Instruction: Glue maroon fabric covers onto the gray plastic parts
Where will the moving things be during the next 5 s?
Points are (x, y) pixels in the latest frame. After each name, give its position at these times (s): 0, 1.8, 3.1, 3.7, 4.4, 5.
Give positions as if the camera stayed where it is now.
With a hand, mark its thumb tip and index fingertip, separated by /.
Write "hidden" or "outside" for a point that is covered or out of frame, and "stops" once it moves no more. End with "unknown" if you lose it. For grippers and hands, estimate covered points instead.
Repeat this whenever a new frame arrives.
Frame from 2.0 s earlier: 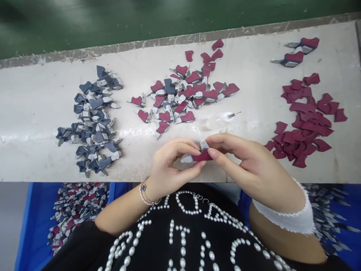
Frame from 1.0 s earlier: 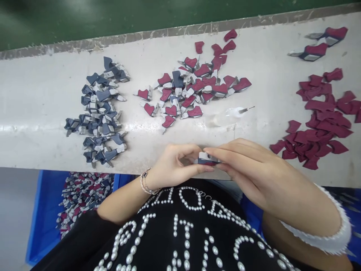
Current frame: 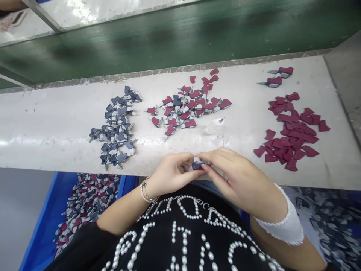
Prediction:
clear glue bottle with needle tip: (214, 124) (232, 127) (215, 126) (214, 125) (211, 127) (209, 129)
gray plastic part: hidden (149, 97) (190, 136) stops
left hand: (207, 172)/(195, 173) (153, 96)/(153, 93) (200, 146)/(191, 133) (201, 145)/(192, 130) stops
right hand: (206, 165)/(195, 161) (233, 128)/(224, 120) (193, 129)/(204, 124) (193, 128)/(203, 124) (189, 131)/(197, 125) (188, 132)/(199, 128)

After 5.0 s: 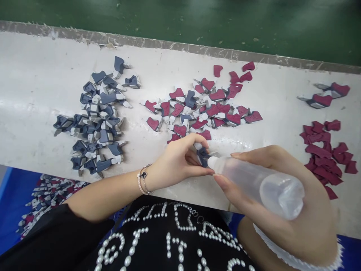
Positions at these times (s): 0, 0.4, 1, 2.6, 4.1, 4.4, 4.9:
clear glue bottle with needle tip: (259, 184) (260, 179) (270, 185) hidden (239, 142) stops
gray plastic part: (202, 155) (203, 155) (203, 153) (204, 163) (213, 168) (211, 165) (214, 163)
maroon fabric cover: hidden hidden hidden hidden (274, 174) (248, 178) (219, 172)
left hand: (218, 177)/(206, 150) (216, 172)/(207, 150) (213, 169)/(206, 146) (216, 186)/(203, 157) (219, 179)/(213, 163) (219, 176)/(209, 161) (217, 172)/(211, 164)
right hand: (215, 173)/(235, 170) (216, 172)/(237, 170) (224, 173)/(245, 175) unknown

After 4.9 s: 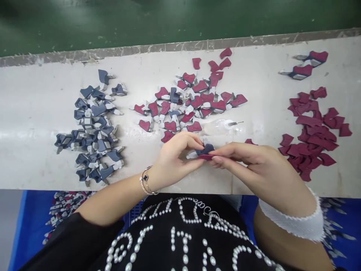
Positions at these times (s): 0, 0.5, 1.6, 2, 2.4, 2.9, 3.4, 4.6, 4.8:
gray plastic part: (204, 151) (202, 147) (203, 148) (204, 149) (204, 149) (201, 147) (203, 149) (208, 162) (209, 164)
maroon fabric cover: (206, 157) (253, 130) (252, 51) stops
maroon fabric cover: (249, 142) (249, 142) (248, 147) (249, 154) (231, 163) (206, 161) (205, 153) (210, 167) (211, 170)
left hand: (209, 159)/(202, 152) (204, 155)/(199, 146) (206, 156)/(199, 146) (207, 157)/(201, 147) (208, 158)/(201, 147) (206, 154)/(199, 146) (208, 157)/(203, 151) (214, 183)/(207, 165) (216, 184)/(209, 167)
right hand: (213, 156)/(208, 160) (258, 129)/(256, 135) (240, 146)/(248, 148) (238, 154)/(250, 160) (228, 161)/(220, 157) (203, 165)/(203, 165) (211, 148)/(212, 154) (216, 159)/(211, 165) (217, 162)/(215, 169)

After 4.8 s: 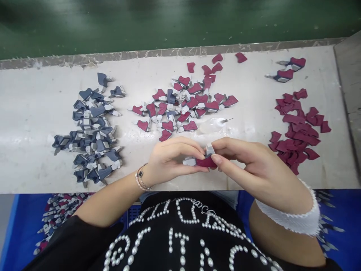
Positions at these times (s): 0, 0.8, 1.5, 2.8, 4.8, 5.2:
clear glue bottle with needle tip: (215, 124) (215, 124) (215, 124) (215, 124) (215, 124) (222, 135)
gray plastic part: (204, 158) (204, 160) (201, 147) (203, 159) hidden hidden
gray plastic part: (117, 92) (117, 92) (117, 92) (117, 92) (124, 97) (181, 149)
maroon fabric cover: (206, 162) (206, 163) (201, 151) hidden hidden hidden
left hand: (211, 176)/(205, 160) (210, 177)/(205, 162) (204, 161)/(202, 142) (208, 169)/(207, 168) (137, 103)/(127, 87) (181, 155)/(176, 142)
right hand: (211, 156)/(210, 162) (215, 156)/(220, 168) (211, 158)/(203, 145) (210, 164)/(205, 169) (221, 151)/(222, 126) (213, 139)/(216, 122)

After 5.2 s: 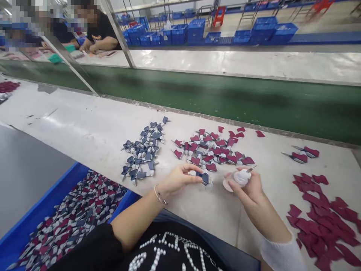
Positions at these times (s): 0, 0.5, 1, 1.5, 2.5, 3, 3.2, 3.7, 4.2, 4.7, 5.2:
clear glue bottle with needle tip: (237, 180) (271, 219) (248, 191) (239, 189) (238, 195) (243, 200) (248, 197) (239, 192) (259, 191) (230, 181) (233, 183)
gray plastic part: (204, 178) (212, 183) (215, 187) (215, 187) (214, 186) (216, 188) (216, 189) (216, 191) (214, 190) (216, 193) (219, 198)
left hand: (204, 180)/(201, 172) (215, 197)/(215, 182) (219, 204)/(219, 190) (218, 203)/(218, 188) (219, 203)/(219, 189) (219, 204)/(218, 189) (219, 205)/(219, 191) (219, 209)/(220, 194) (217, 207)/(214, 190) (219, 207)/(211, 189) (221, 207)/(211, 189)
right hand: (230, 180)/(234, 171) (253, 221)/(254, 205) (233, 193)/(246, 195) (226, 192)/(239, 195) (227, 199)/(239, 202) (234, 205)/(244, 207) (237, 203)/(250, 207) (230, 197)/(245, 203) (254, 205)/(269, 190) (235, 192)/(242, 177) (287, 200)/(289, 197)

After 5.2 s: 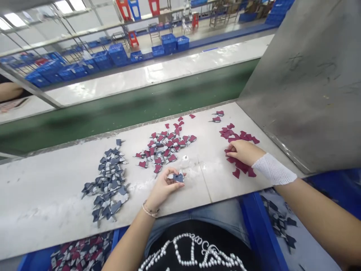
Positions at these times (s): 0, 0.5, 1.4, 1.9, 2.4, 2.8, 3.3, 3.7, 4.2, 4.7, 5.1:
gray plastic part: (178, 178) (181, 186) (177, 180) (184, 178) (183, 180) (185, 184) (185, 186) (188, 188) (187, 188) (190, 188) (193, 189)
maroon fabric cover: hidden (224, 146) (221, 152) (189, 182) (183, 181) (186, 186) (187, 189) (189, 190) (188, 190) (191, 193) (194, 193)
left hand: (186, 183)/(177, 176) (187, 191)/(179, 184) (183, 184)/(176, 180) (189, 182)/(183, 177) (189, 186)/(182, 180) (192, 194)/(185, 186) (194, 196)/(186, 188) (195, 197)/(188, 189) (194, 200)/(187, 189) (194, 201)/(191, 191) (196, 203)/(191, 191)
right hand: (225, 150)/(226, 147) (221, 149)/(223, 148) (218, 150)/(220, 151) (189, 182)/(195, 183) (184, 181)/(189, 183) (185, 182)/(187, 182) (187, 183)/(188, 188) (191, 185)/(191, 190) (191, 187)/(189, 189) (192, 186)/(194, 194) (194, 187)/(195, 193)

